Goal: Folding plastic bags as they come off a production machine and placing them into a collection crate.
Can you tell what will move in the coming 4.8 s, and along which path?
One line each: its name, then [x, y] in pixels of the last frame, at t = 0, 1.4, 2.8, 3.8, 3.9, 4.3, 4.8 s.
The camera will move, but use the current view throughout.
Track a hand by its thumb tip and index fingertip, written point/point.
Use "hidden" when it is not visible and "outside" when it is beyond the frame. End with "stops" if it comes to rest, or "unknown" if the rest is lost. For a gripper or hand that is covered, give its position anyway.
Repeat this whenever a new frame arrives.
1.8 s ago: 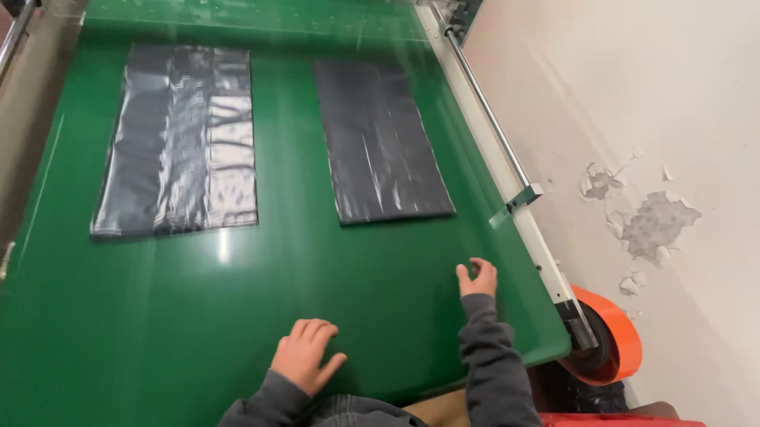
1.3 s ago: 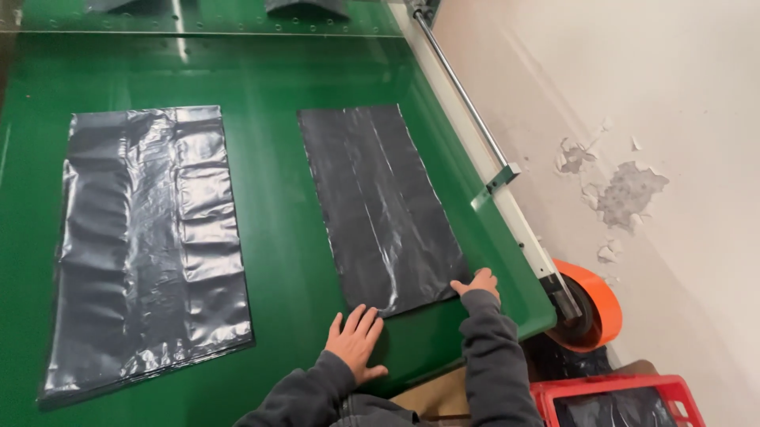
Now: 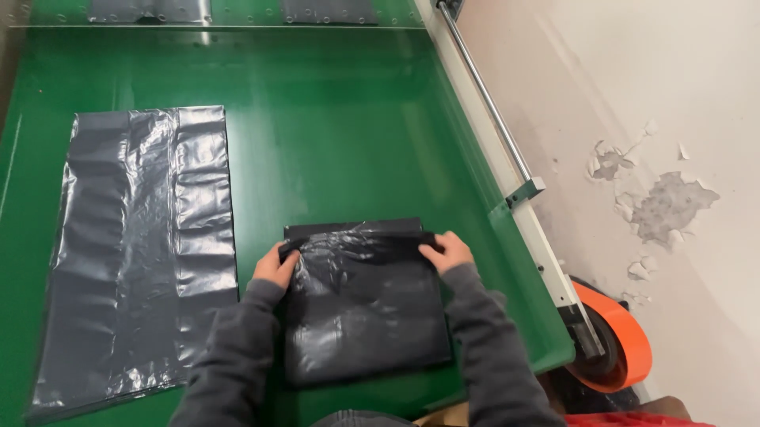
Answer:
black plastic bag: [366, 306] [354, 343] [373, 339] [363, 329] stops
black plastic bag: [142, 249] [142, 249] [142, 249] [207, 322] [210, 323] [237, 289] [196, 317]
left hand: [298, 254]/[293, 246] [306, 318]/[293, 292] [312, 347]/[287, 318] outside/[106, 423] [111, 352]/[109, 338] [158, 235]/[146, 228] [101, 291]/[162, 283]
right hand: [422, 250]/[429, 244] [404, 380]/[400, 352] [399, 336]/[404, 320] [314, 357]/[311, 344] [307, 302]/[308, 291] [268, 221]/[277, 201] [232, 296]/[219, 291]

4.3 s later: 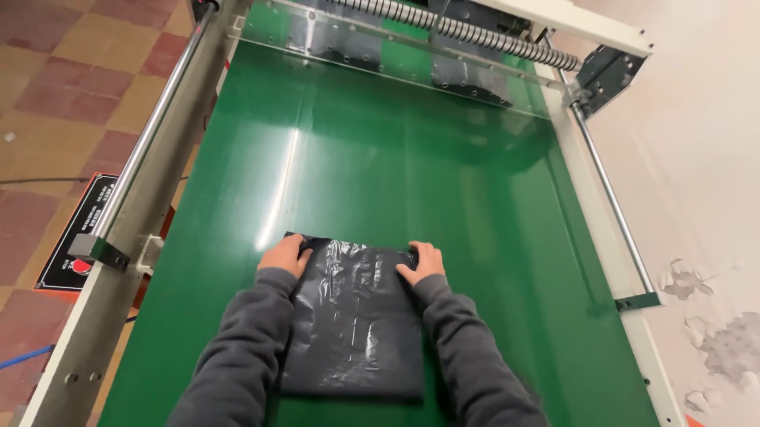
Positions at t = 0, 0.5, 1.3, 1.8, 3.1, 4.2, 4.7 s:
black plastic bag: [503, 404] [503, 404] [503, 404] [503, 404] outside outside hidden
black plastic bag: [354, 318] [332, 339] [362, 367] [374, 366] outside outside hidden
left hand: [310, 249]/[300, 239] [250, 288]/[293, 293] [334, 382]/[335, 394] [354, 357]/[338, 342] outside outside outside
right hand: [401, 262]/[412, 246] [393, 335]/[388, 328] [349, 422]/[342, 410] [378, 396]/[378, 375] outside outside outside

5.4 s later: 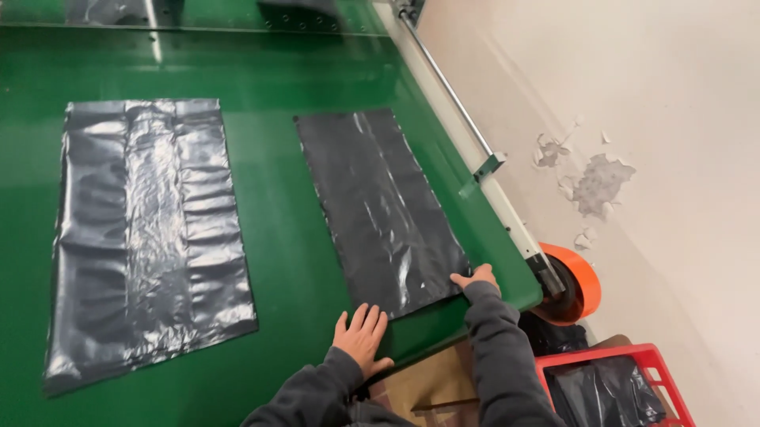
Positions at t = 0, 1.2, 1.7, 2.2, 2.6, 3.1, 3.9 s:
black plastic bag: [380, 211] [380, 272] [376, 271] [384, 282] [395, 275] [398, 280] [421, 278]
left hand: [390, 366]/[384, 314] [323, 226]/[311, 220] [357, 244]/[350, 241] [302, 277]/[321, 275] [377, 288]/[367, 255] [368, 340]/[360, 335] [392, 268]/[377, 268]
right hand: [454, 275]/[478, 268] [430, 223]/[423, 220] [392, 215]/[394, 201] [445, 286]/[437, 279] [369, 277]/[373, 245] [378, 341]/[370, 295] [441, 282]/[432, 281]

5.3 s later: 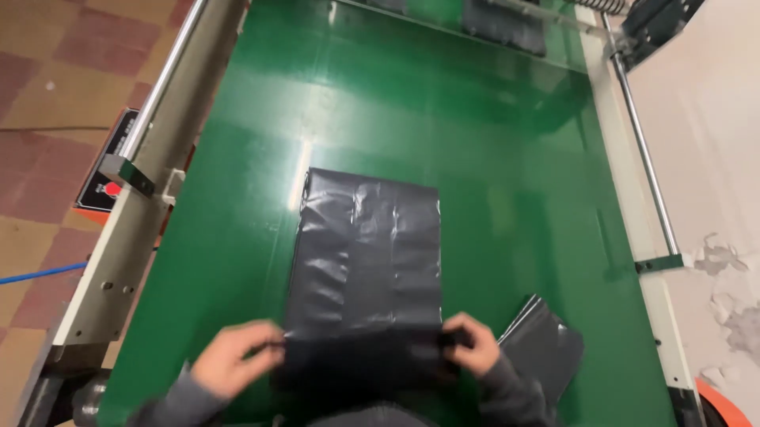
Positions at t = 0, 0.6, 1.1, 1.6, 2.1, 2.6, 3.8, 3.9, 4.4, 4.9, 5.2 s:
black plastic bag: [543, 350] [543, 350] [543, 350] [543, 350] [543, 350] [543, 350] outside outside outside outside outside
black plastic bag: [366, 291] [372, 262] [358, 286] [363, 293] [396, 307] [430, 329] outside outside outside outside outside
left hand: [278, 355]/[278, 344] [322, 200]/[310, 190] [271, 243]/[316, 249] [317, 334]/[318, 317] [366, 268]/[353, 282] [406, 308]/[400, 300] [626, 426]/[651, 420] outside outside outside outside/[582, 405]
right hand: [449, 352]/[447, 332] [415, 214]/[427, 194] [425, 290]/[420, 282] [395, 334]/[386, 310] [413, 330]/[409, 316] [428, 341]/[430, 331] outside/[678, 416] outside outside outside outside

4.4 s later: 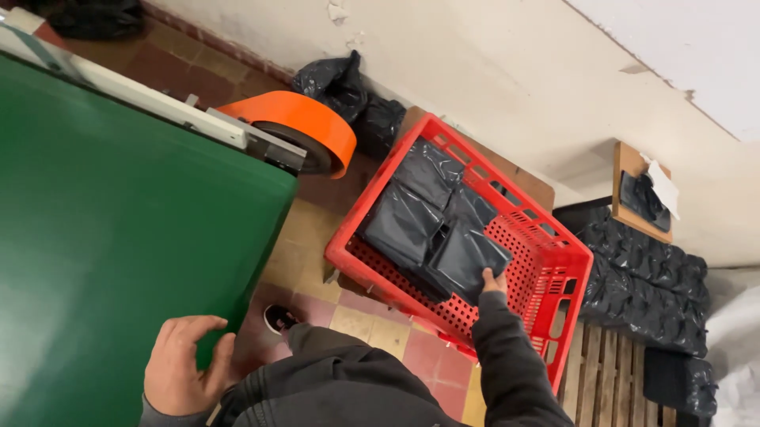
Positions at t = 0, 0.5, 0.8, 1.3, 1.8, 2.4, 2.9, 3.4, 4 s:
black plastic bag: [469, 261] [453, 252] [453, 252] hidden hidden hidden hidden hidden hidden
black plastic bag: [469, 261] [453, 252] [453, 252] hidden hidden hidden hidden hidden hidden
black plastic bag: hidden hidden outside outside outside outside [18, 335] [23, 332] [19, 393]
left hand: [229, 336]/[217, 320] [228, 327]/[215, 312] [201, 341]/[171, 324] [166, 392]/[102, 377] [166, 380]/[116, 367] outside outside outside outside
right hand: [488, 265]/[492, 256] [456, 262]/[475, 247] [436, 258]/[436, 248] [167, 241]/[169, 196] [154, 217]/[171, 179] [196, 198]/[178, 197] [25, 205]/[34, 197] outside [138, 300]/[113, 309]

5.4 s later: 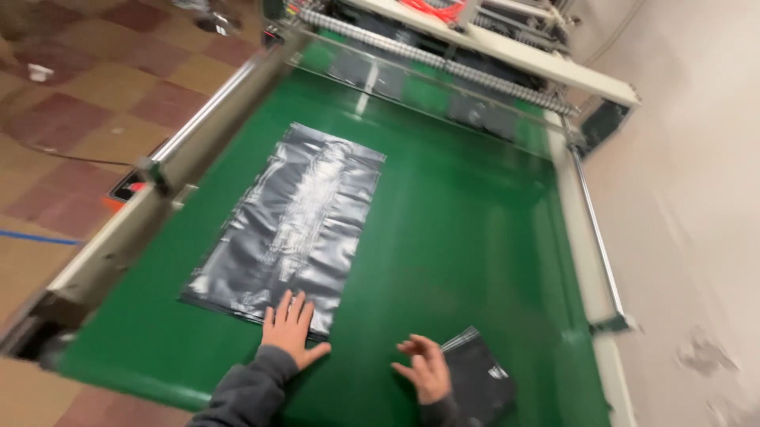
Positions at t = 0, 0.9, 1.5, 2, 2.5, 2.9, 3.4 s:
black plastic bag: [297, 228] [308, 284] [341, 291] [333, 284] [319, 298] [330, 311] [345, 325]
left hand: [329, 349]/[314, 302] [247, 367]/[256, 355] [301, 221]/[294, 217] [319, 247]/[314, 245] [262, 284]/[261, 265] [290, 353]/[289, 348] [323, 303]/[312, 306]
right hand: [419, 357]/[419, 338] [356, 373]/[353, 360] [403, 255]/[411, 249] [375, 243]/[380, 234] [371, 326]/[365, 316] [310, 366]/[305, 332] [364, 346]/[361, 336]

